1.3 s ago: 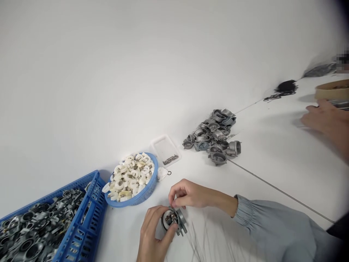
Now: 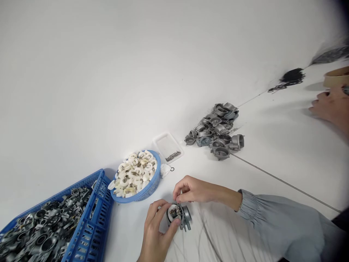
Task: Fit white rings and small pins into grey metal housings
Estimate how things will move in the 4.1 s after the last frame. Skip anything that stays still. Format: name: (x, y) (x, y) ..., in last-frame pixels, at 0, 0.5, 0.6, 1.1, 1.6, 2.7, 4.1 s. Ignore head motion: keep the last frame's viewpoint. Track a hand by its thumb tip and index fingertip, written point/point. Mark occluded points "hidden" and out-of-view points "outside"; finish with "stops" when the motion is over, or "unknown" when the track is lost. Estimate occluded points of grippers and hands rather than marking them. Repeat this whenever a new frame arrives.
right hand: (176, 202)/(174, 203) (176, 203)/(174, 203) (177, 203)/(174, 205) (178, 203)/(175, 207) (184, 217)/(172, 207) (187, 212)/(173, 208) (187, 215)/(172, 211)

